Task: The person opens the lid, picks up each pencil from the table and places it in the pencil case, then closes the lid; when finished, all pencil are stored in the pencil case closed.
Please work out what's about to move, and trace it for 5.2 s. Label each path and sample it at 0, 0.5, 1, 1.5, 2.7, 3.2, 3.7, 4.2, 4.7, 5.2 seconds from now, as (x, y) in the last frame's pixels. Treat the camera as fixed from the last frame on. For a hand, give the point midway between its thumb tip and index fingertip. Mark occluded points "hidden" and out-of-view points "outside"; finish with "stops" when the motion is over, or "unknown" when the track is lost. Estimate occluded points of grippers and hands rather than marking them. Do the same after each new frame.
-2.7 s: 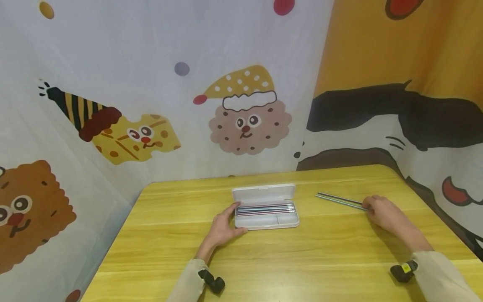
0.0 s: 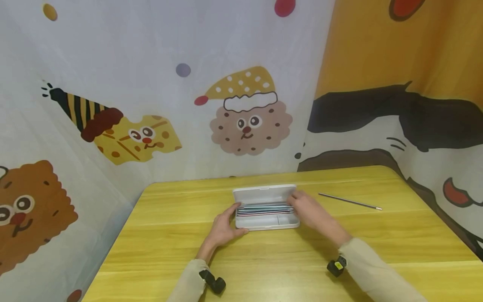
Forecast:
dark striped pencil: (350, 201) (350, 201) (350, 201) (350, 201) (350, 202) (350, 202) (349, 202) (349, 202) (339, 203) (316, 205)
right hand: (294, 208) (289, 208) (293, 205) (334, 203) (371, 206) (372, 208) (372, 208) (372, 209) (364, 208) (346, 209)

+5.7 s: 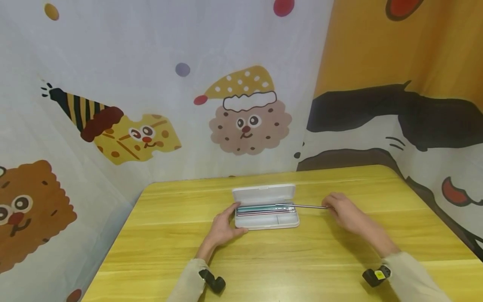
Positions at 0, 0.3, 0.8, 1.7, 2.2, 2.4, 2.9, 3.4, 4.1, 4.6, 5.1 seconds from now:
dark striped pencil: (303, 206) (291, 206) (278, 208) (266, 209) (265, 209) (265, 210) (265, 210) hidden hidden hidden hidden
right hand: (327, 208) (317, 208) (305, 207) (291, 208) (288, 209) (287, 209) (287, 208) (303, 198) (298, 183) (293, 183) (292, 186)

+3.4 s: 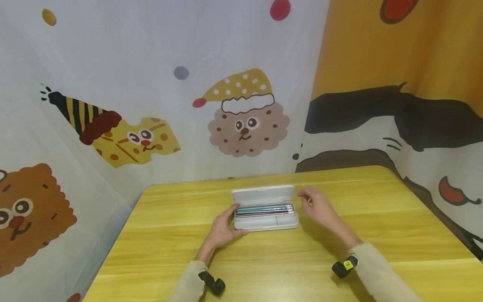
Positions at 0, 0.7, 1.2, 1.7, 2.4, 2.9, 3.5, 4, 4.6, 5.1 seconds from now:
left hand: (245, 219) (244, 218) (244, 218) (243, 220) (232, 209) (233, 198) (240, 202) (240, 205) (241, 212) (242, 217)
right hand: (302, 199) (297, 184) (291, 184) (291, 187) (293, 192) (293, 195) (293, 199) (293, 202) (291, 208) (291, 212)

